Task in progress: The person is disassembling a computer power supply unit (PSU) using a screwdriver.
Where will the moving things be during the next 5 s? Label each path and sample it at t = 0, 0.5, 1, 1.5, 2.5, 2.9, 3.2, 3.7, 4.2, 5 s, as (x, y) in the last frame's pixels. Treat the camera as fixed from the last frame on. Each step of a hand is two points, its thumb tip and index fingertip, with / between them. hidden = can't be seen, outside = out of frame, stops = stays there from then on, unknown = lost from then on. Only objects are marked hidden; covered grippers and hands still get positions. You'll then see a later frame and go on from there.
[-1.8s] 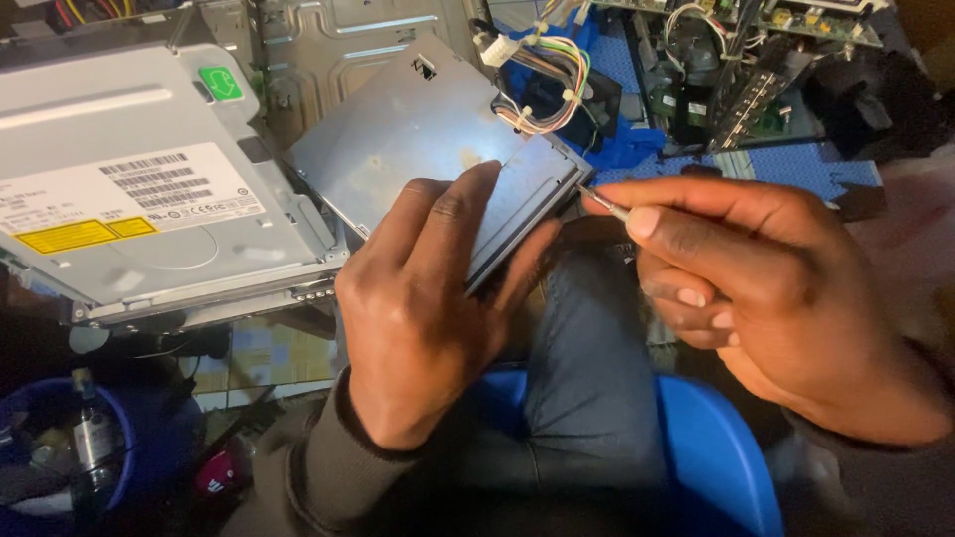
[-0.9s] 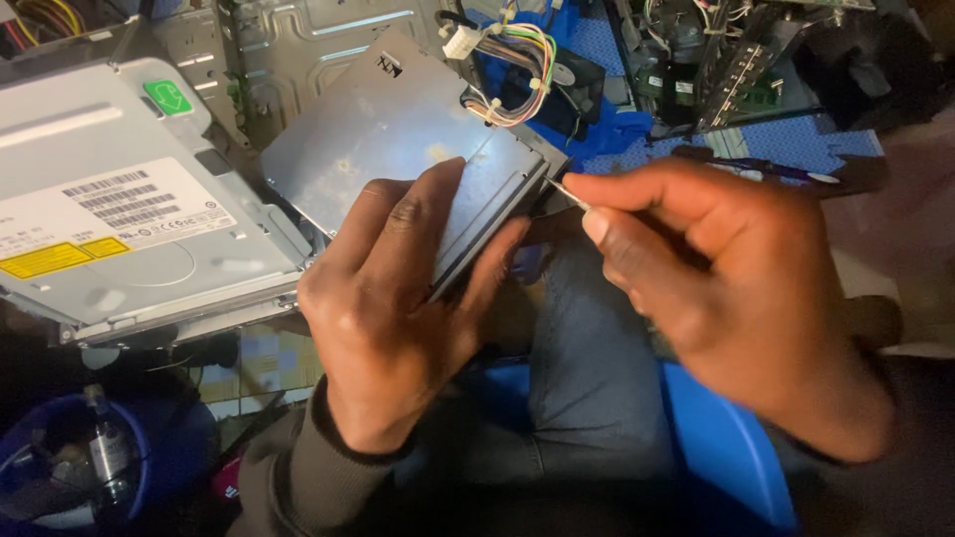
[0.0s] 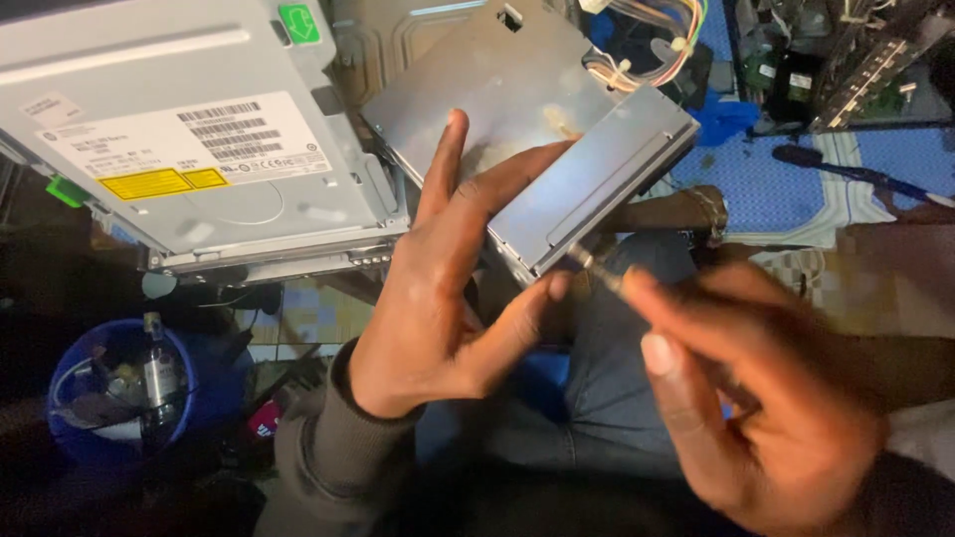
silver metal power supply unit: (525, 127) (523, 123) (540, 121) (551, 118) (541, 141) (542, 127) (563, 130) (562, 153) (597, 129) (666, 120)
small metal screwdriver: (609, 277) (599, 312) (638, 296) (646, 285) (630, 297) (734, 212) (712, 208) (693, 229) (751, 236) (835, 245)
left hand: (555, 286)/(554, 157) (545, 285)/(538, 170) (596, 284)/(568, 153) (622, 275)/(590, 139) (611, 287)/(587, 158) (639, 301)/(591, 158) (596, 298)/(538, 220) (530, 241)/(619, 244) (623, 251)/(637, 239) (623, 295)/(640, 289)
right hand: (653, 333)/(648, 279) (604, 351)/(600, 293) (676, 330)/(635, 313) (688, 319)/(660, 310) (645, 327)/(655, 280) (681, 225)/(701, 174) (665, 237)/(697, 160) (669, 258)/(686, 151) (716, 289)/(786, 190) (800, 267)/(728, 265)

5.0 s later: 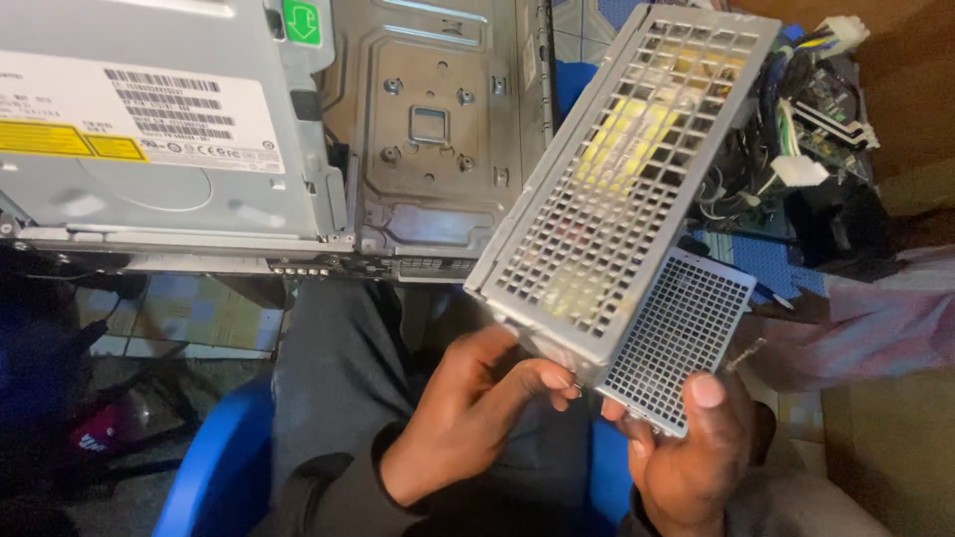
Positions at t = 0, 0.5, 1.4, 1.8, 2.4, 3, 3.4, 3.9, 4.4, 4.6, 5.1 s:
silver metal power supply unit: (627, 209) (709, 212) (791, 262) (795, 279) (605, 250) (591, 286) (614, 283) (627, 271) (615, 235) (627, 242) (624, 235)
small metal screwdriver: (742, 358) hidden hidden hidden (738, 382) (789, 369) (859, 329) (708, 370) (600, 399) (590, 404) (571, 413)
left hand: (559, 369)/(573, 365) (561, 375)/(565, 281) (607, 444)/(599, 330) (632, 464)/(583, 296) (580, 427)/(550, 345) (518, 420)/(434, 254) (521, 388)/(468, 261) (470, 328)/(488, 285) (486, 305)/(522, 282) (508, 310)/(532, 284) (496, 304)/(529, 277)
right hand: (713, 373)/(649, 352) (755, 349)/(674, 333) (605, 342)/(624, 301) (681, 366)/(670, 328) (696, 387)/(687, 355) (729, 369)/(694, 365) (814, 339)/(737, 375) (810, 376)/(783, 292) (584, 440)/(592, 384) (584, 456)/(571, 401) (570, 460)/(567, 399)

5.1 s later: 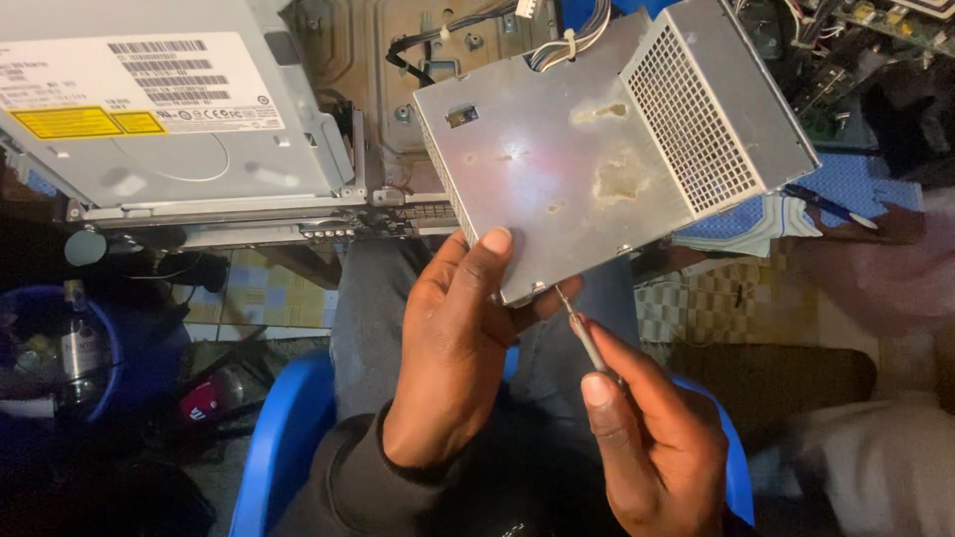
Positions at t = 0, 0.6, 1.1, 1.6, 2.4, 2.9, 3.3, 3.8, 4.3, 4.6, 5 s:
silver metal power supply unit: (612, 146) (614, 146) (609, 143) (600, 133) (589, 130) (586, 122) (586, 125) (608, 139) (616, 131) (610, 127) (608, 122)
small metal screwdriver: (586, 340) (580, 343) (586, 340) (622, 320) (643, 347) (796, 192) (756, 166) (765, 175) (790, 151) (795, 144) (826, 147)
left hand: (487, 233)/(527, 209) (488, 232)/(529, 213) (508, 241)/(526, 210) (557, 257)/(537, 219) (553, 255)/(533, 217) (545, 257)/(526, 213) (538, 272)/(533, 218) (502, 281)/(508, 217) (519, 283)/(534, 206) (522, 283)/(530, 197) (521, 291)/(511, 187)
right hand: (588, 384)/(583, 328) (589, 385)/(574, 332) (593, 383)/(574, 338) (659, 347)/(618, 300) (631, 329)/(636, 289) (785, 203)/(811, 155) (698, 147)/(736, 91) (709, 152)/(744, 124) (734, 126)/(730, 118) (740, 119)/(734, 119) (750, 120)/(764, 115)

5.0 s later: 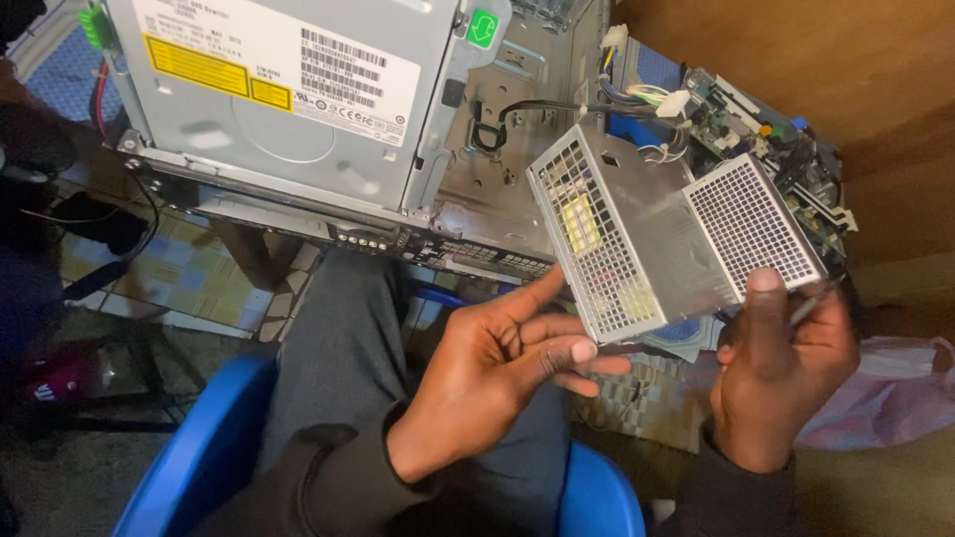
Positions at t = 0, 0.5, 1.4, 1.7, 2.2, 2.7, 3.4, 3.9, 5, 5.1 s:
silver metal power supply unit: (668, 236) (669, 236) (639, 227) (633, 229) (642, 218) (695, 204) (622, 204) (618, 208) (638, 203) (633, 197)
small metal screwdriver: (804, 309) (808, 307) (716, 351) (687, 347) (650, 342) (622, 339) (615, 334) (619, 343) (580, 303) (578, 299)
left hand: (575, 343)/(577, 255) (564, 344)/(555, 244) (512, 275)/(498, 217) (562, 309)/(568, 256) (745, 345)/(724, 232) (676, 291)/(682, 217) (579, 207)/(555, 161) (566, 196)/(550, 158) (579, 275)/(589, 202) (578, 275)/(594, 197)
right hand: (761, 272)/(765, 272) (762, 271)/(792, 276) (670, 311)/(731, 323) (700, 328)/(718, 333) (695, 364)/(672, 333) (635, 358)/(616, 337) (620, 355)/(606, 328) (620, 372)/(617, 339) (576, 335)/(589, 274) (572, 332)/(585, 280)

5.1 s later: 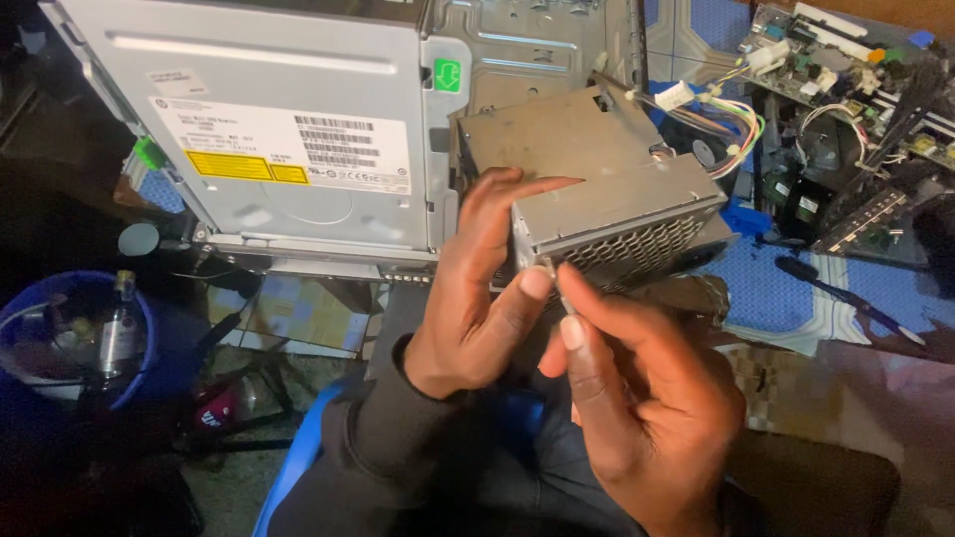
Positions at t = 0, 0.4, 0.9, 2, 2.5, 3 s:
silver metal power supply unit: (592, 188) (593, 176) (610, 166) (622, 175) (612, 169) (617, 163)
small metal screwdriver: (564, 301) (590, 300) (641, 315) (644, 308) (633, 302) (640, 299)
left hand: (545, 282)/(559, 195) (567, 281)/(581, 189) (633, 302)/(627, 201) (636, 308)/(633, 211) (635, 304)/(626, 206) (637, 301)/(636, 199)
right hand: (566, 336)/(567, 281) (592, 336)/(600, 286) (665, 333)/(630, 346) (652, 319)/(649, 362) (637, 322)/(631, 361) (640, 314)/(643, 353)

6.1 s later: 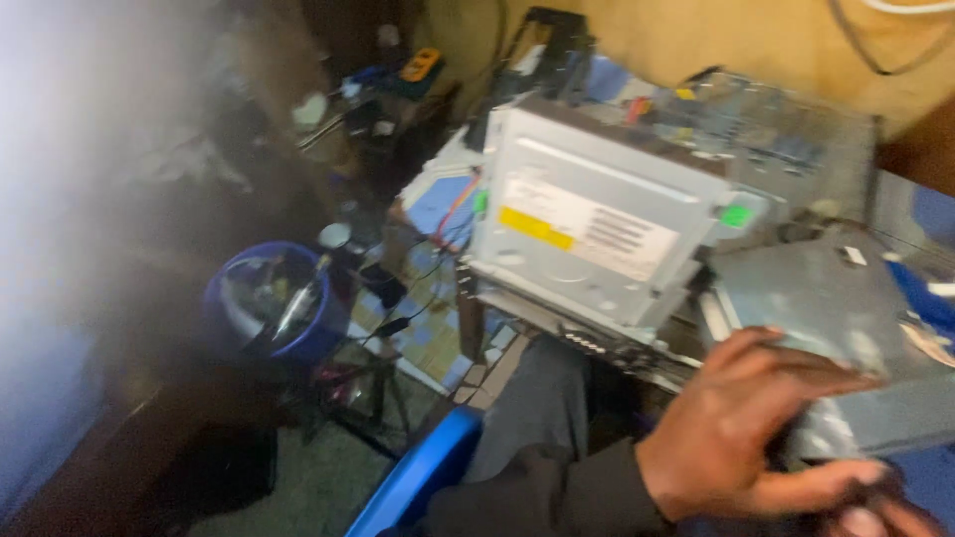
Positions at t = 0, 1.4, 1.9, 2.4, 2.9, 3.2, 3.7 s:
silver metal power supply unit: (828, 343) (843, 378) (867, 385) (787, 370) (788, 367) (779, 358) (779, 356)
small metal screwdriver: hidden hidden outside (922, 498) (909, 436) (899, 428) (898, 391)
left hand: (723, 470)/(713, 408) (846, 519)/(830, 432) (813, 456)/(804, 368) (719, 347)/(727, 314) (737, 363)/(737, 313) (740, 363)/(734, 309) (752, 369)/(736, 311)
right hand: (801, 461)/(791, 444) (862, 513)/(840, 501) outside (916, 526)/(936, 475) (887, 470)/(937, 420) (873, 463)/(925, 415) (886, 455)/(929, 404)

